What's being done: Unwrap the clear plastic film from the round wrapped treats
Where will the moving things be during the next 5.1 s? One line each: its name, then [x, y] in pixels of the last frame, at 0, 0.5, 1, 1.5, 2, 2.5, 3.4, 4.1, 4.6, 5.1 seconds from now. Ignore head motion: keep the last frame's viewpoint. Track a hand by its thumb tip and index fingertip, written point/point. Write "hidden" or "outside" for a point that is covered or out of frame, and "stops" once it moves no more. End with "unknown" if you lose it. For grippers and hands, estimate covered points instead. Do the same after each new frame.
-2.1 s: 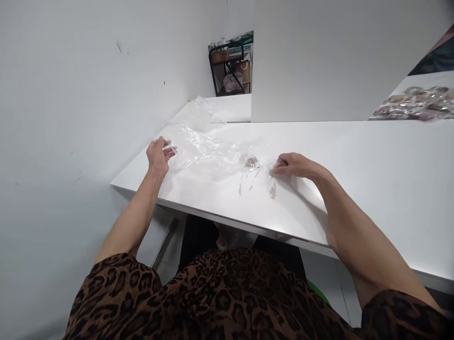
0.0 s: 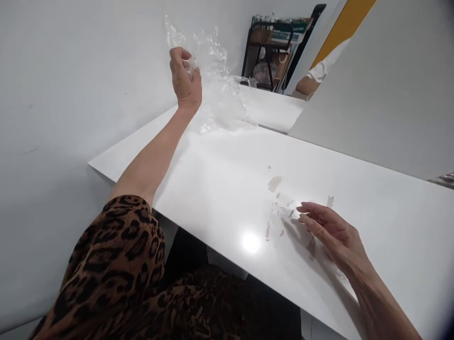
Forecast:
clear plastic film: [206, 71] [229, 107] [225, 101] stops
round brown wrapped treat: [301, 203] [301, 203] [301, 203] [313, 214] [326, 227] [331, 210] outside outside hidden hidden
round purple wrapped treat: [335, 248] [335, 248] [335, 248] [335, 248] [350, 251] [333, 203] outside outside hidden hidden
left hand: [203, 83]/[196, 66] [224, 117]/[216, 110] [244, 125]/[244, 107] [332, 221]/[332, 216] [325, 222]/[321, 213] [324, 190]/[327, 195] [335, 211]/[331, 212] [338, 214]/[325, 210] [328, 207]/[321, 203] [300, 183]/[304, 177]
right hand: [302, 218]/[299, 208] [330, 202]/[338, 195] [348, 200]/[352, 194] [348, 217]/[345, 208] [330, 244]/[346, 222] [323, 196]/[327, 187] outside/[453, 259] outside [429, 208]/[445, 211] [335, 210]/[335, 204]

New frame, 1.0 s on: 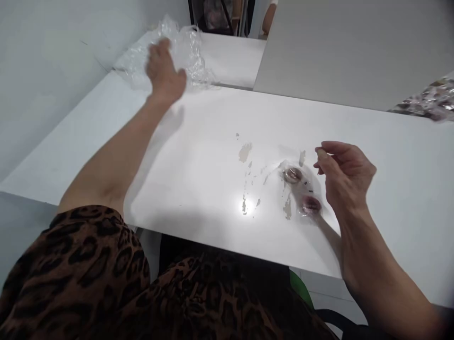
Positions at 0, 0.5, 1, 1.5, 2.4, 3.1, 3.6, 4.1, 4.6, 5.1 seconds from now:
round brown wrapped treat: [292, 175] [289, 175] [286, 176] [288, 157] [414, 189] [428, 143] hidden hidden hidden hidden
round purple wrapped treat: [311, 203] [311, 203] [322, 202] [302, 162] [434, 187] [445, 136] hidden hidden hidden hidden
clear plastic film: hidden hidden hidden hidden hidden hidden hidden [241, 101] [246, 96] [252, 80]
left hand: [197, 90]/[189, 63] [304, 178]/[304, 172] [297, 180]/[293, 173] [292, 149]/[296, 153] [305, 169]/[302, 169] [307, 172]/[295, 170] [298, 167]/[291, 163] [268, 146]/[271, 139] [245, 108]/[246, 87] [244, 87]/[247, 81]
right hand: [316, 152]/[320, 144] [318, 170]/[315, 161] [303, 201]/[317, 175] [291, 156]/[295, 144] [414, 174]/[404, 183] [427, 128]/[442, 128] [387, 139]/[400, 138] [304, 169]/[304, 161] [261, 163]/[264, 159] [264, 159]/[264, 158]

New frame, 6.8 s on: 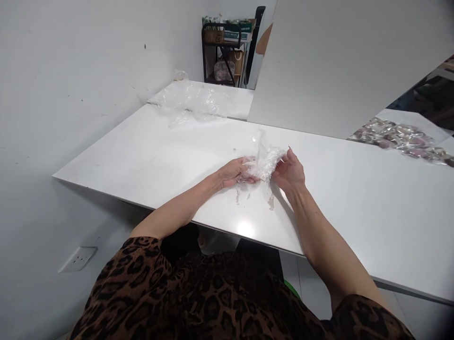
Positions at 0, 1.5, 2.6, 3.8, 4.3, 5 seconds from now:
clear plastic film: [264, 162] [266, 154] [280, 165] [302, 175] [355, 135] [412, 188]
round tan wrapped treat: hidden [254, 156] [270, 171] [259, 177] [269, 182] [269, 182]
round tan wrapped treat: hidden [271, 159] [284, 165] [268, 168] [274, 175] [274, 175]
left hand: [253, 168]/[258, 160] [234, 145]/[234, 142] [248, 142]/[264, 160] [293, 111]/[288, 122] outside [357, 65]/[380, 72]
right hand: [287, 146]/[282, 150] [285, 147]/[286, 155] [297, 143]/[302, 144] [315, 146]/[309, 149] [320, 144]/[315, 145] [284, 165]/[271, 158]

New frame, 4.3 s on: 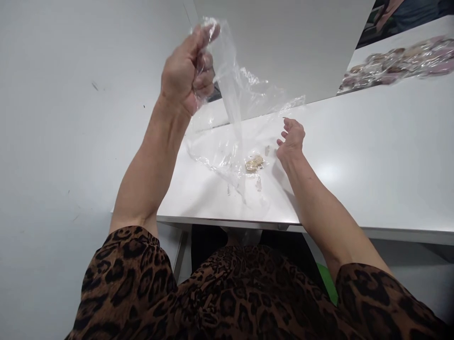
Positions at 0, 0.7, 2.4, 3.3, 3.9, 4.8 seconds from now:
clear plastic film: [234, 118] [228, 143] [178, 129] [164, 135] stops
round tan wrapped treat: [250, 166] [250, 166] [250, 166] [250, 166] [248, 162] [246, 145]
round tan wrapped treat: [258, 161] [258, 161] [258, 161] [257, 158] [260, 136] [245, 140]
left hand: [200, 25]/[218, 31] [225, 73]/[242, 69] [192, 130]/[191, 134] [222, 143]/[220, 143] [253, 160]/[245, 161] [228, 142]/[244, 140]
right hand: [286, 118]/[287, 120] [230, 152]/[229, 150] [239, 147]/[239, 143] [254, 160]/[261, 158] [257, 135]/[263, 139] [243, 143]/[250, 143]

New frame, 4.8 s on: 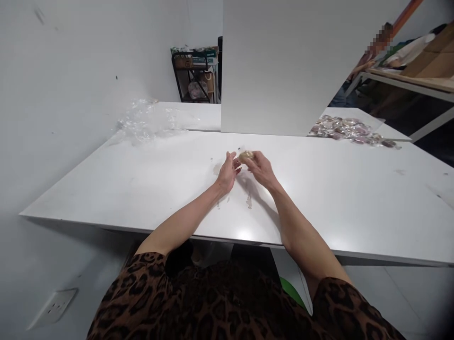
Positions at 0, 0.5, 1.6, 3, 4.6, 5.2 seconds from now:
round tan wrapped treat: [243, 159] [258, 167] hidden hidden hidden hidden
round tan wrapped treat: [247, 155] [259, 164] hidden hidden hidden hidden
clear plastic film: hidden hidden [209, 133] [222, 151] [241, 168] [254, 154]
round brown wrapped treat: hidden hidden hidden [229, 156] [236, 176] [250, 160]
round pink wrapped treat: hidden hidden hidden [218, 146] [245, 168] [261, 154]
left hand: [226, 151]/[240, 153] [226, 150]/[235, 154] [237, 159]/[241, 162] unknown
right hand: [243, 157]/[246, 158] [258, 165]/[263, 168] [321, 135]/[326, 136] [234, 149]/[236, 146] unknown

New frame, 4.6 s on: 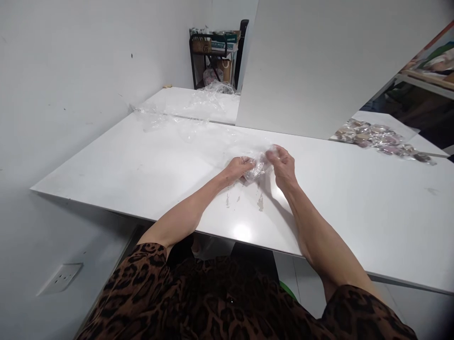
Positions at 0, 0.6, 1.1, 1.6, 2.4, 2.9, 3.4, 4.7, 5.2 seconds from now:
clear plastic film: [258, 166] [274, 152] [267, 163] [253, 173] [245, 169] [224, 151] hidden [199, 86] [171, 110]
round brown wrapped treat: [250, 175] [268, 159] [274, 167] [262, 173] [248, 179] [236, 184] stops
round pink wrapped treat: [260, 167] [280, 153] [298, 159] [274, 159] [255, 182] stops
left hand: [259, 165]/[258, 164] [262, 156]/[243, 146] [255, 151]/[251, 145] [258, 158]/[257, 164] [228, 123]/[240, 122] [198, 109]/[217, 92] unknown

